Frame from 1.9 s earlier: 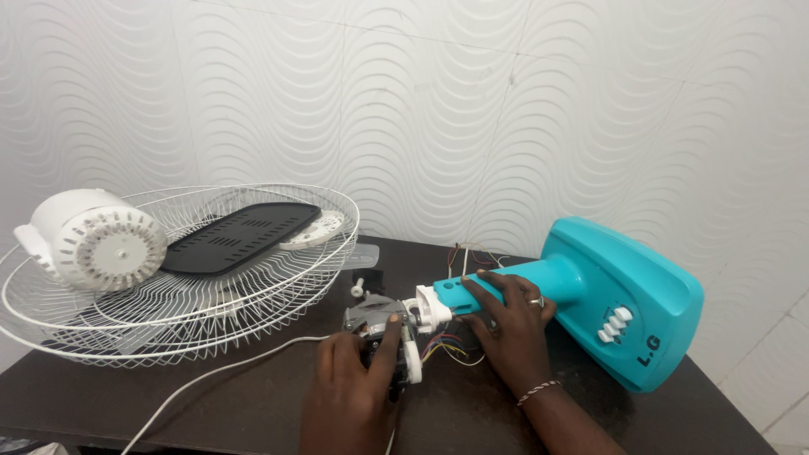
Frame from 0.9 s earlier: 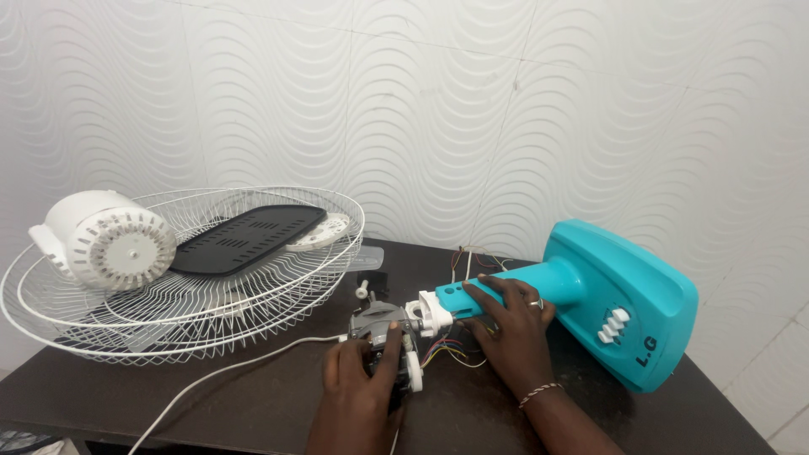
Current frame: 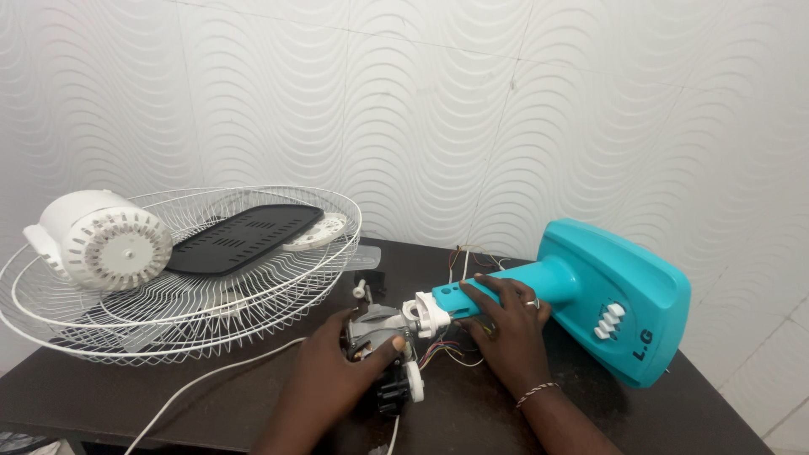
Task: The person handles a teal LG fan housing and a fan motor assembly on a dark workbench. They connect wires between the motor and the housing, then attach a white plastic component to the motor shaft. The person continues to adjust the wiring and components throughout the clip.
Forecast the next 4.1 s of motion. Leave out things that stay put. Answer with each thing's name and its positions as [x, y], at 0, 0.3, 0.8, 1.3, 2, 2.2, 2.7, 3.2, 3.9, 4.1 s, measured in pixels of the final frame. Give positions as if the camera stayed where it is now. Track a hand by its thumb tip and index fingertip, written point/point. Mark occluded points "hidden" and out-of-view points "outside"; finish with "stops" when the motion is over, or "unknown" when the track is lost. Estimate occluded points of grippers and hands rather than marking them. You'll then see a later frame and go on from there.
teal LG fan housing: [580, 292] [581, 291] [594, 295] [596, 296] [598, 297] [598, 297] [594, 295] [584, 275] [583, 283] [581, 283]
gray metal fan motor assembly: [382, 336] [382, 335] [389, 332] [393, 327] [395, 319] [396, 319] [395, 319] [391, 316] stops
left hand: [405, 342]/[356, 316] [404, 352]/[362, 319] [415, 374]/[378, 293] [405, 381]/[390, 295] [412, 374]/[387, 278] [410, 363]/[388, 282] [407, 363]/[390, 287] [400, 357]/[385, 290] [396, 353]/[386, 283] [399, 353]/[384, 283]
right hand: [460, 326]/[461, 287] [460, 324]/[463, 285] [471, 317]/[476, 275] [474, 316]/[481, 274] [472, 315]/[483, 272] [470, 319]/[483, 272] [481, 314]/[482, 275] [482, 310]/[471, 273] [471, 319]/[462, 287] [465, 329]/[463, 282]

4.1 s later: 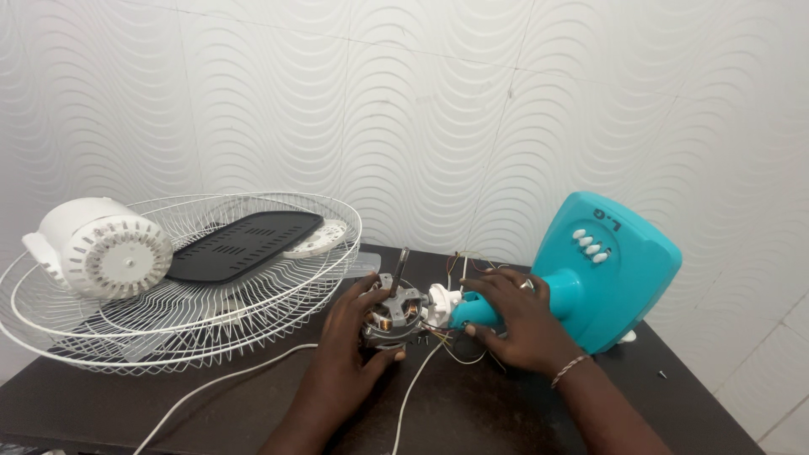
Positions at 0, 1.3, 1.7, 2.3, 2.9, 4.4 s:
teal LG fan housing: [583, 284] [589, 285] [582, 284] [589, 285] [602, 301] [614, 323]
gray metal fan motor assembly: [396, 316] [397, 315] [398, 317] [400, 335] [405, 348] [404, 352]
left hand: [404, 355]/[389, 285] [404, 343]/[366, 275] [406, 348]/[369, 275] [393, 370]/[377, 293] [383, 386]/[388, 312] [391, 407]/[389, 323]
right hand: [468, 331]/[466, 284] [465, 344]/[470, 287] [470, 340]/[475, 288] [472, 354]/[467, 308] [471, 357]/[464, 317] [468, 347]/[471, 309]

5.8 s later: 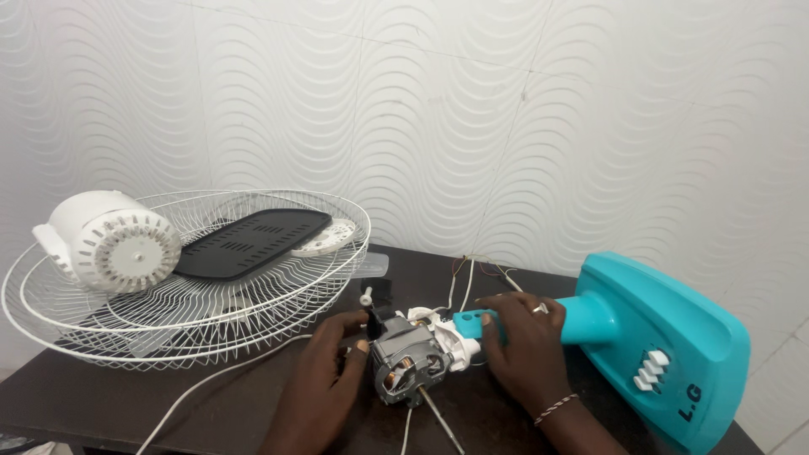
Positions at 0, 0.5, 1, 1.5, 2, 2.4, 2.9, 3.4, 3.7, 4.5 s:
teal LG fan housing: [624, 335] [620, 332] [619, 329] [609, 317] stops
white plastic wing bolt: hidden [350, 353] [350, 353] [350, 353] [350, 353] [350, 353] [351, 346] [351, 338] [351, 334] [485, 322]
left hand: [364, 343]/[366, 312] [381, 335]/[380, 313] [467, 386]/[443, 316] [458, 388]/[443, 302] [485, 363]/[454, 325] [484, 362]/[456, 333] [393, 298]/[401, 292] [349, 363]/[364, 336] [334, 334]/[336, 331] [482, 331]/[473, 316]
right hand: [485, 319]/[481, 304] [492, 359]/[484, 305] [500, 354]/[486, 303] [498, 354]/[486, 305] [497, 353]/[484, 306] [501, 359]/[483, 307] [501, 360]/[482, 306] [501, 360]/[482, 307] [501, 360]/[482, 307] [484, 357]/[494, 310]

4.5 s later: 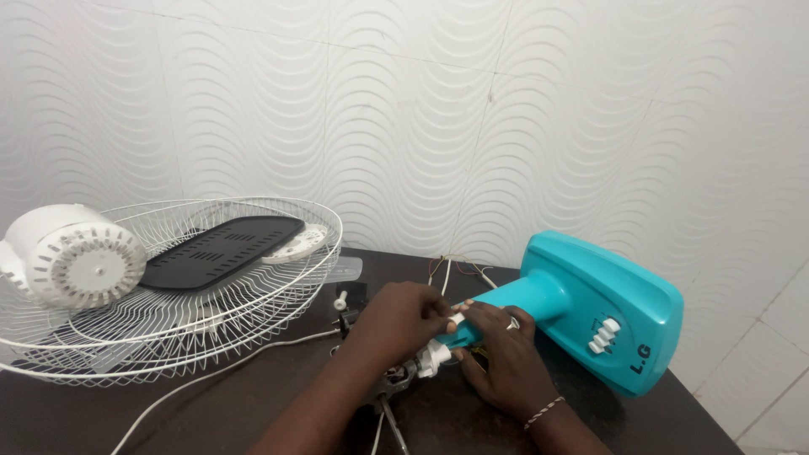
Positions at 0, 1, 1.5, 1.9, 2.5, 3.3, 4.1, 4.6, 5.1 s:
white plastic wing bolt: [455, 320] [476, 302] [452, 299] [451, 303] [445, 313] [451, 315] [455, 321] [459, 323] [462, 322]
left hand: [453, 329]/[445, 315] [455, 353]/[436, 324] [454, 357]/[437, 318] [453, 359]/[438, 315] [435, 319]/[430, 314] [453, 371]/[435, 314] stops
right hand: [457, 354]/[465, 308] [481, 314]/[476, 291] [459, 305]/[449, 287] [461, 310]/[449, 286] [455, 321]/[441, 300] [458, 328]/[444, 304] [480, 333]/[439, 312] [464, 339]/[440, 312] [481, 331]/[445, 308]

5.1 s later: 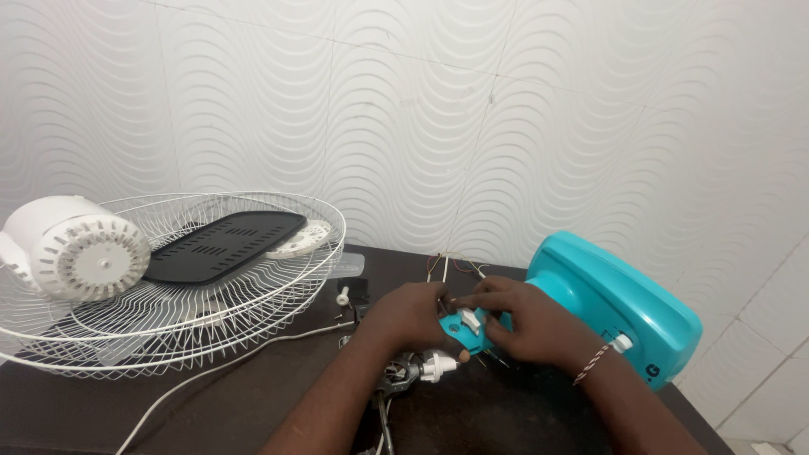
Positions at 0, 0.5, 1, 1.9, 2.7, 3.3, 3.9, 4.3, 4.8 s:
left hand: [458, 364]/[441, 317] [458, 364]/[443, 319] [455, 322]/[445, 311] [460, 326]/[443, 312] [454, 330]/[444, 312] [458, 361]/[443, 322] stops
right hand: [488, 327]/[452, 304] [458, 319]/[492, 322] [468, 324]/[457, 308] [466, 326]/[477, 305] [510, 353]/[488, 298] [484, 333]/[465, 291] [477, 326]/[457, 306] [465, 323]/[455, 305] [468, 326]/[475, 308]

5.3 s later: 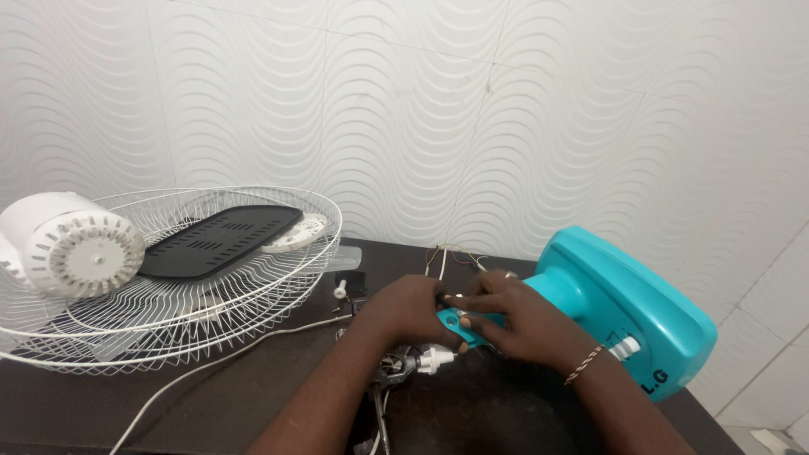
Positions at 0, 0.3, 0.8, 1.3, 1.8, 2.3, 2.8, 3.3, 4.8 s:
right hand: [461, 325]/[445, 302] [448, 314]/[456, 303] [492, 311]/[488, 307] [495, 311]/[459, 273] [492, 302]/[465, 281] [496, 307]/[460, 274] [494, 295]/[467, 270] [498, 304]/[466, 267] [487, 320]/[459, 280]

